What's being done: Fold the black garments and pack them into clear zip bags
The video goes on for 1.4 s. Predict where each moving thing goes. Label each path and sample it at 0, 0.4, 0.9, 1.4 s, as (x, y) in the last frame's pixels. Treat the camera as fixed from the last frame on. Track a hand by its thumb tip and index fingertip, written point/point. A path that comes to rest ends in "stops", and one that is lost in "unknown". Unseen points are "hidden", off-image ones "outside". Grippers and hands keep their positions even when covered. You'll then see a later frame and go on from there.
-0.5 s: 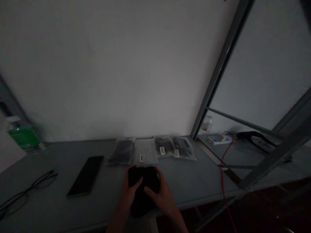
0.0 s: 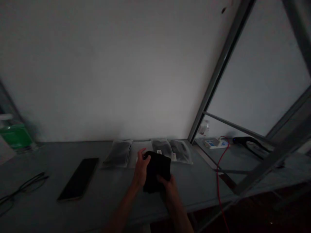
folded black garment: (157, 172) (168, 143) (161, 147) (161, 149)
right hand: (158, 174)/(159, 167) (167, 146)/(167, 143) (162, 149)/(162, 146) (161, 147)/(162, 146)

